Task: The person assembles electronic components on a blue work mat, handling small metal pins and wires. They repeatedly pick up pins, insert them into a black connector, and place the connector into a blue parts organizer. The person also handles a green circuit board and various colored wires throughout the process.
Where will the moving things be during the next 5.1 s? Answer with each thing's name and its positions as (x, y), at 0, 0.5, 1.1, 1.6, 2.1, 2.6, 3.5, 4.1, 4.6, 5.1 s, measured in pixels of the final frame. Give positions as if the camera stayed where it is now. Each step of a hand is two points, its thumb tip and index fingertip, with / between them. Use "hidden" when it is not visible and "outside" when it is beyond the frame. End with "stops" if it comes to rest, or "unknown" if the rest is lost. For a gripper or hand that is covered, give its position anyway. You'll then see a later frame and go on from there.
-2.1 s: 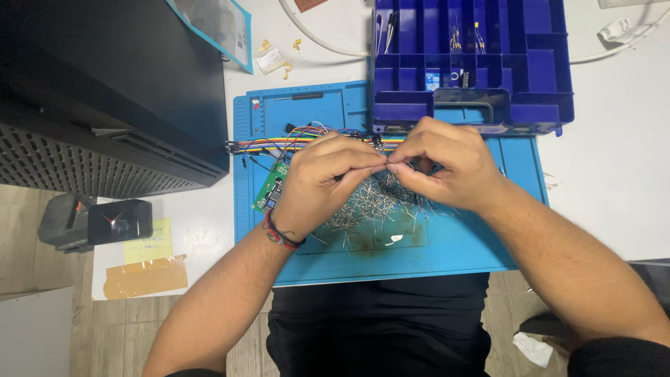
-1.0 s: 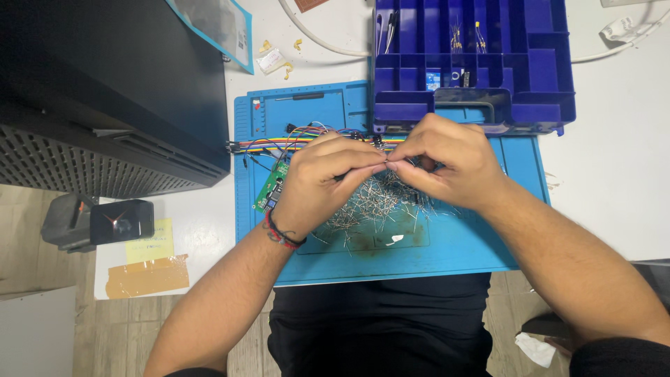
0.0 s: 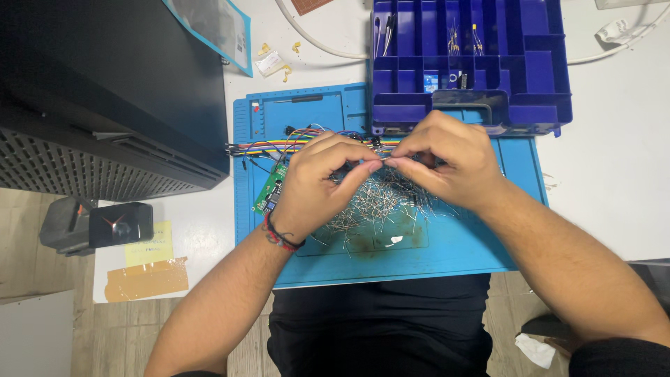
small thin wire-lead component: (382, 160) (380, 162) (383, 165) (385, 164) (386, 169) (384, 168) (384, 167) (384, 167) (366, 159) (359, 153)
left hand: (377, 161)/(380, 159) (373, 163)/(374, 162) (378, 166)/(379, 163) (377, 166)/(382, 161) (380, 172)/(381, 167) (377, 170)/(380, 165) (375, 169)/(379, 165) (376, 169)/(379, 166) (376, 168)/(375, 157) (373, 160)/(372, 147)
right hand: (388, 156)/(392, 156) (385, 158)/(389, 157) (391, 158)/(392, 160) (391, 156)/(391, 157) (390, 160)/(390, 165) (392, 163)/(395, 161) (392, 165)/(393, 158) (387, 162)/(383, 152) (376, 183)/(371, 138) (384, 161)/(389, 161)

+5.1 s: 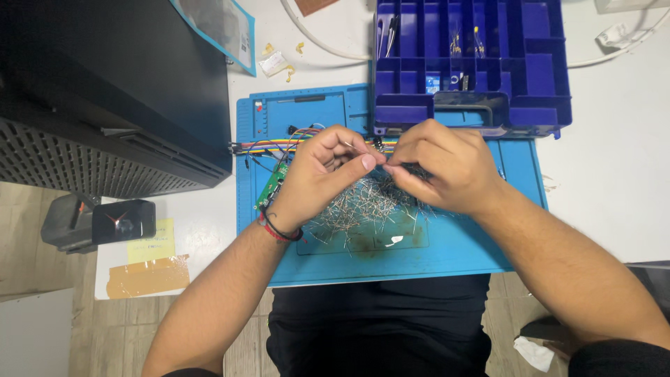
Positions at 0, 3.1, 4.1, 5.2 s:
left hand: (375, 159)/(375, 146) (381, 201)/(384, 194) (384, 203)/(386, 190) (388, 203)/(392, 183)
right hand: (387, 160)/(392, 160) (418, 284)/(423, 265) (411, 202)/(418, 206) (489, 80)/(494, 56)

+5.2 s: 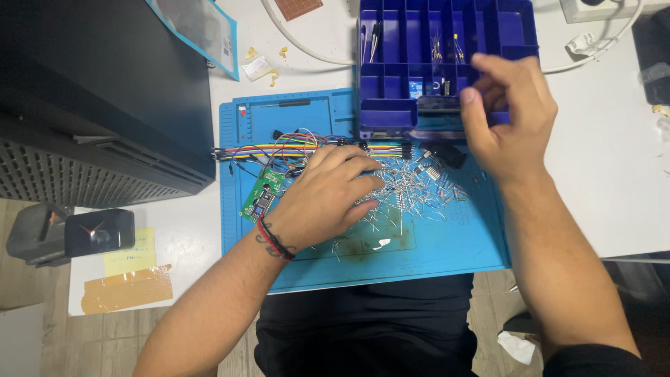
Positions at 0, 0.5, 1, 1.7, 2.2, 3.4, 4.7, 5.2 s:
black pin header strip: hidden (401, 196) (401, 196) (402, 196) (383, 189) (364, 172) (368, 177) (368, 177)
left hand: (376, 207)/(379, 187) (377, 224)/(382, 206) (376, 216)/(378, 199) (378, 217)/(378, 201) (381, 200)/(386, 181) (365, 173)/(368, 173) (370, 179)/(371, 180) (370, 182)/(371, 181)
right hand: (472, 87)/(475, 64) (414, 203)/(411, 201) (412, 211)/(410, 188) (415, 208)/(414, 195) (391, 194)/(392, 184) (443, 184)/(434, 157) (443, 166)/(430, 154) (443, 169)/(436, 161)

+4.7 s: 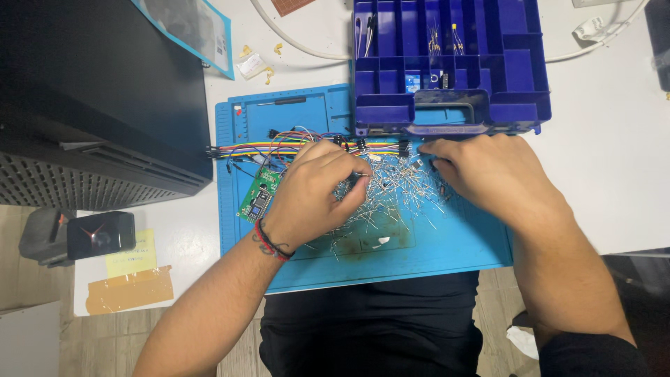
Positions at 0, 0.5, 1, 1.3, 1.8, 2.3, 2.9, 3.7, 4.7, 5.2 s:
short metal pin header: hidden hidden (405, 171) (387, 176) (382, 178) (381, 177) (382, 178) (384, 178) (383, 182) hidden
left hand: (364, 177)/(365, 178) (364, 180)/(365, 179) (369, 179)/(371, 170) (365, 176)/(366, 164) (372, 177)/(383, 169) (368, 178)/(376, 164) (374, 183)/(377, 157) (377, 182)/(382, 176) (378, 183)/(381, 179) (369, 178)/(365, 179)
right hand: (442, 161)/(428, 149) (441, 164)/(435, 156) (417, 176)/(409, 172) (396, 175)/(399, 160) (391, 177)/(396, 156) (392, 177)/(389, 156) (390, 176)/(386, 153) (390, 178)/(389, 153) (384, 179)/(390, 182) (406, 159)/(407, 149)

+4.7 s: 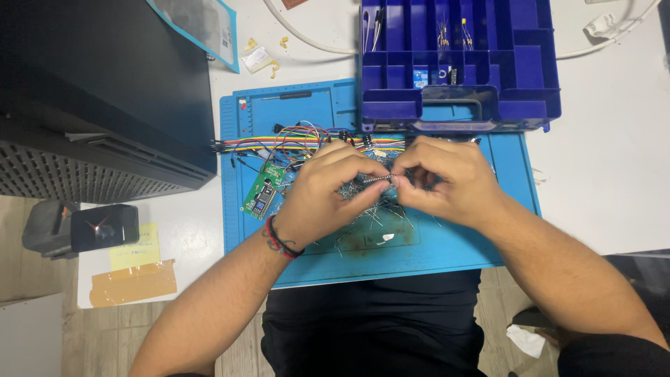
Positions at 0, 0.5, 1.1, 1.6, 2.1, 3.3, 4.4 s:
black pin header strip: (378, 178) (366, 171) (364, 172) (364, 171) (365, 169) (377, 178) (380, 185)
black female header connector: hidden hidden hidden (439, 158) (429, 160) (398, 182) (401, 177)
left hand: (385, 178)/(389, 174) (376, 173)/(373, 174) (366, 177)/(371, 174) (369, 178)/(371, 176) (372, 177)/(373, 176) (381, 179)/(384, 176) (384, 183)/(394, 175)
right hand: (391, 175)/(397, 178) (414, 155)/(415, 144) (451, 163)/(438, 153) (453, 158)/(453, 156) (446, 166)/(450, 161) (394, 188)/(398, 182) (394, 174)/(396, 174)

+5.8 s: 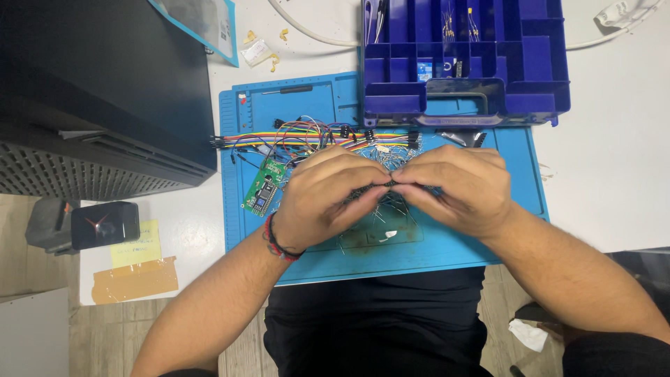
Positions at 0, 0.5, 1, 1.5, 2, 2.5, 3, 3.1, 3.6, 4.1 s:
left hand: (386, 187)/(391, 180) (386, 181)/(389, 176) (381, 179)/(387, 172) (380, 177)/(387, 172) (378, 174)/(384, 168) (377, 179)/(391, 170) (384, 185)/(398, 175) (386, 188)/(397, 179) (386, 183)/(395, 175) (380, 180)/(389, 165)
right hand: (393, 180)/(395, 179) (398, 164)/(397, 166) (396, 166)/(398, 172) (394, 174)/(400, 176) (388, 176)/(395, 176) (391, 165)/(397, 165) (396, 166)/(401, 168) (396, 168)/(401, 170) (392, 169)/(400, 164) (399, 173)/(402, 174)

